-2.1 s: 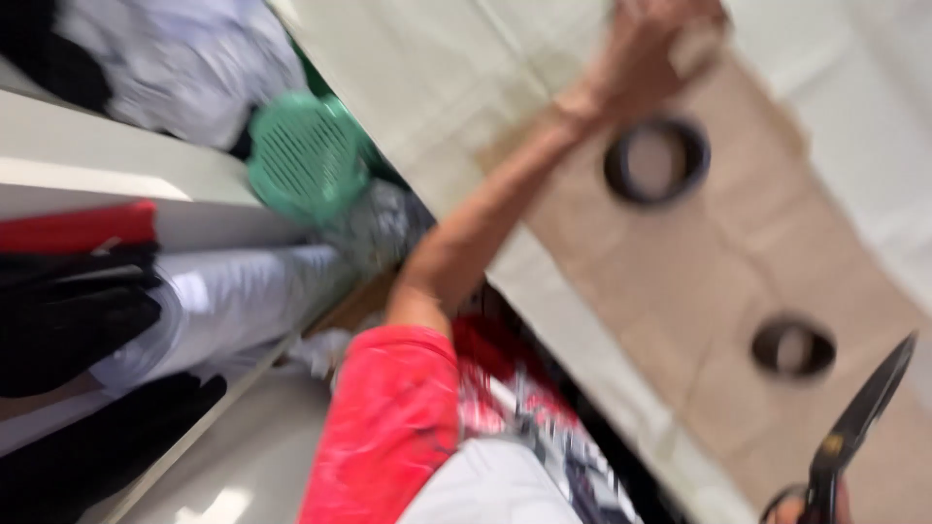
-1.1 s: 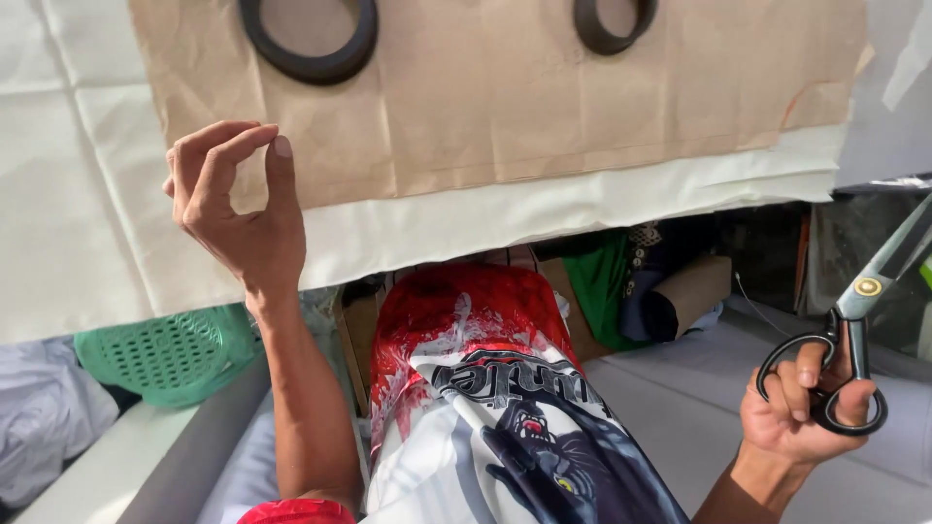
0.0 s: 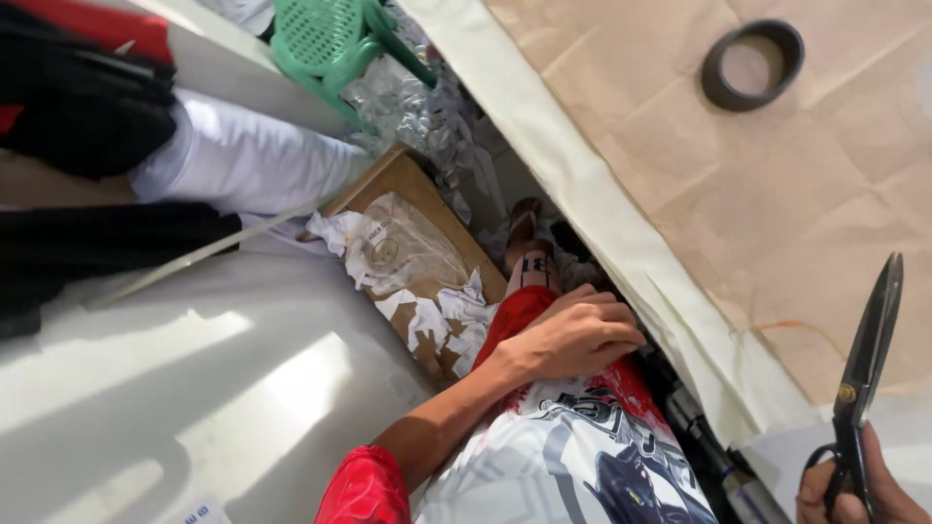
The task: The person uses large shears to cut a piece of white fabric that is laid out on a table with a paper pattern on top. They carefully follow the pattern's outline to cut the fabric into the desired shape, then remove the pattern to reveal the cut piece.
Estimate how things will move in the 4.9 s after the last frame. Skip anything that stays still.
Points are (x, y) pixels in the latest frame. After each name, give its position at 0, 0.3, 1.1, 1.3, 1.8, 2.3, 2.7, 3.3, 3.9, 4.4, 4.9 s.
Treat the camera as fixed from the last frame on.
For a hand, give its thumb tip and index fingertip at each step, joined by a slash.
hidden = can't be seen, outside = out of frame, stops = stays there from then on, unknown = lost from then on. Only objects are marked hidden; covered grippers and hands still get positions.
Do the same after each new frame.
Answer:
large black tailor's shears: (853, 396) (801, 308) (516, 41) (500, 27) (468, 57) outside (275, 24) (287, 18) (304, 10) (308, 11) outside
left hand: (636, 344)/(642, 344) (577, 288)/(589, 285) outside outside outside outside outside outside outside outside outside
right hand: (849, 474)/(853, 412) (793, 405)/(815, 331) (480, 107)/(534, 65) (472, 91)/(514, 47) (415, 113)/(471, 80) outside/(273, 14) (205, 21)/(275, 51) (218, 12)/(290, 48) (236, 17)/(300, 26) (239, 18)/(299, 26) outside/(300, 18)

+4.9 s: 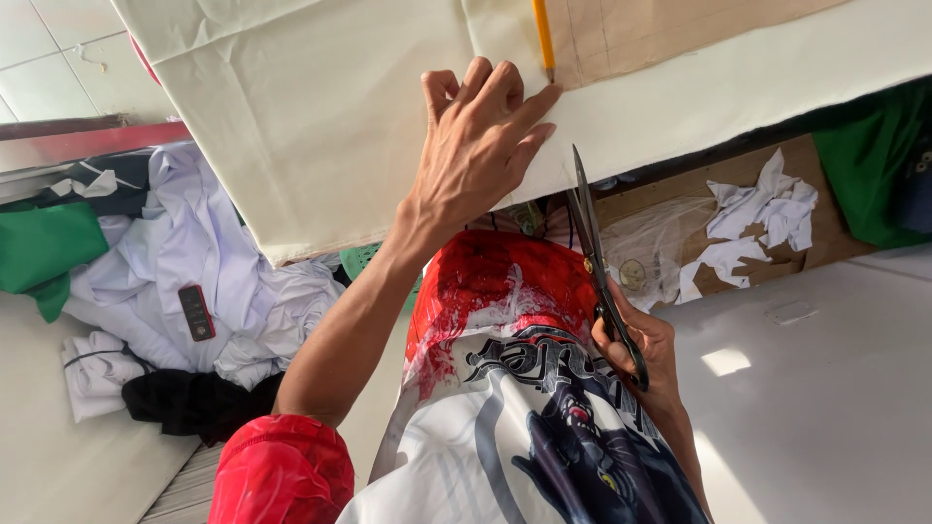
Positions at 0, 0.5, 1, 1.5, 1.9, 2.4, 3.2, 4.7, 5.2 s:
large black tailor's shears: (597, 268) (596, 261) (597, 267) (596, 251) (595, 248) (595, 231) (586, 192) (571, 123) (570, 106)
left hand: (548, 120)/(557, 88) (543, 138)/(546, 103) (554, 159)/(548, 101) (555, 161)/(544, 101) (554, 168)/(543, 102) (555, 172)/(545, 104) (551, 163)/(531, 123) (537, 157)/(527, 119) (538, 153)/(527, 121)
right hand: (608, 343)/(610, 278) (605, 339)/(612, 273) (597, 342)/(614, 281) (598, 328)/(611, 268) (598, 326)/(609, 268) (599, 312)/(608, 249) (591, 278)/(601, 215) (581, 215)/(585, 153) (580, 199)/(586, 137)

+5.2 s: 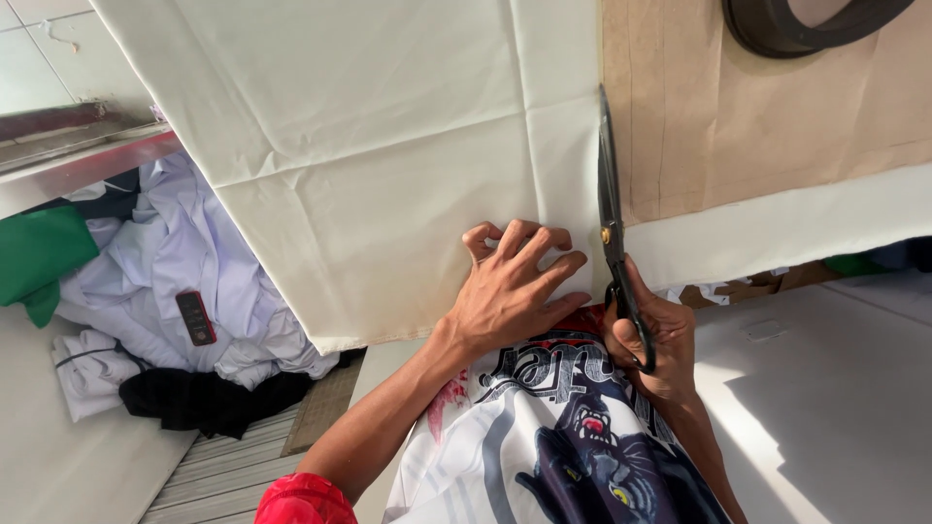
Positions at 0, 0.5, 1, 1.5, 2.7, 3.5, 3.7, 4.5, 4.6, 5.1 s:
large black tailor's shears: (612, 234) (615, 219) (614, 203) (615, 180) (619, 111) (614, 82) (618, 68) (618, 28) (618, 26) outside
left hand: (583, 286)/(578, 264) (578, 276)/(576, 263) (564, 268)/(570, 265) (556, 278)/(562, 272) (548, 266)/(553, 272) (547, 263)/(556, 268) (543, 265)/(557, 267) (554, 261)/(559, 265) (550, 261)/(559, 266) (554, 268)/(561, 268)
right hand: (616, 325)/(624, 263) (619, 312)/(628, 250) (616, 295)/(628, 230) (628, 274)/(636, 208) (631, 215)/(634, 143) (626, 192)/(635, 121) (634, 172)/(637, 103) (623, 142)/(638, 71) (624, 141)/(640, 71) (623, 124)/(643, 45)

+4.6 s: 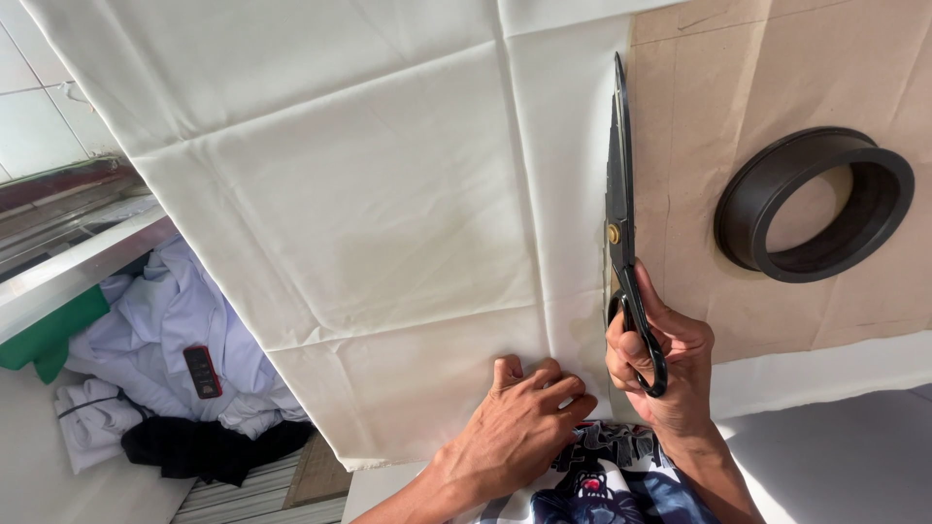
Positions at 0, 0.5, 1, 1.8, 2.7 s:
large black tailor's shears: (620, 233) (623, 214) (621, 208) (630, 247) outside
left hand: (558, 412)/(567, 421) (561, 417)/(568, 420) (567, 426)/(575, 416) (583, 448)/(602, 416) (570, 338)/(547, 345)
right hand: (626, 342)/(639, 266) (625, 324)/(642, 250) (626, 318)/(639, 243) (645, 341)/(653, 274) outside

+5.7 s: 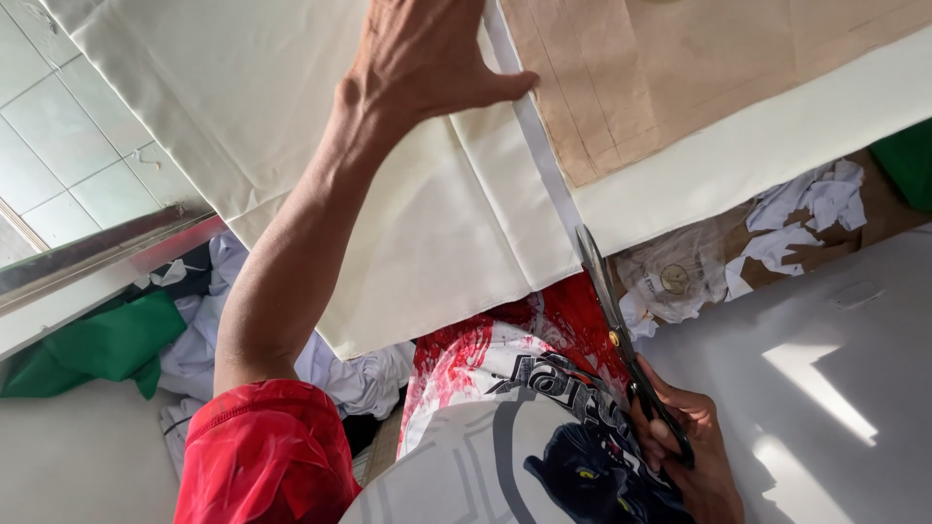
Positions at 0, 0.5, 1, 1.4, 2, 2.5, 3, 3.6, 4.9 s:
large black tailor's shears: (619, 338) (597, 298) (582, 242) (572, 215) (569, 212) (566, 212) (563, 204) (555, 62) (575, 217)
right hand: (651, 421)/(637, 357) (625, 380)/(610, 315) (605, 322)/(603, 260) (591, 299)/(593, 235) (588, 294)/(587, 231) (588, 292)/(583, 230) (585, 286)/(581, 221) (616, 146)/(566, 105) (606, 300)/(593, 238)

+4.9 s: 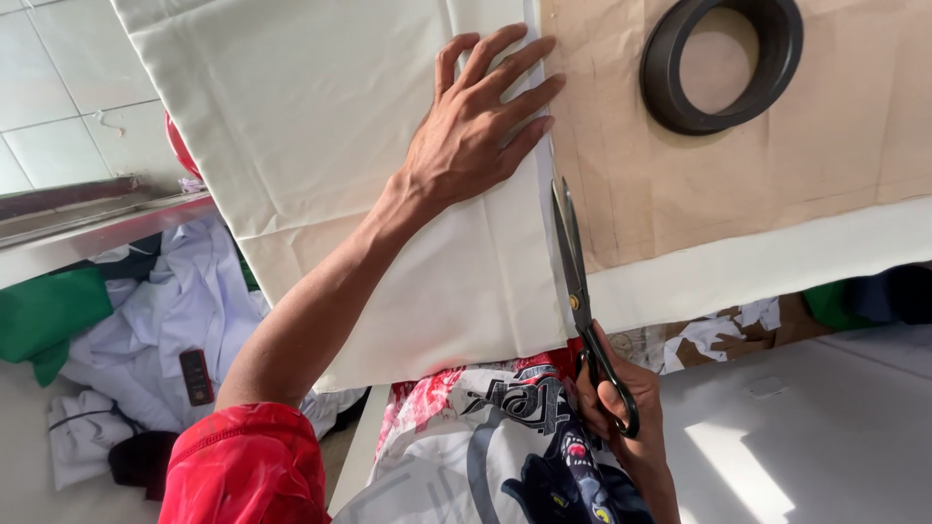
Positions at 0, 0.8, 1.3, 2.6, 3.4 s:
left hand: (547, 114)/(557, 84) (562, 136)/(558, 85) (560, 133)/(556, 83) (555, 134)/(554, 84) (546, 117)/(552, 79)
right hand: (599, 386)/(590, 323) (581, 382)/(589, 323) (588, 380)/(599, 321) (591, 371)/(598, 311) (594, 367)/(599, 307)

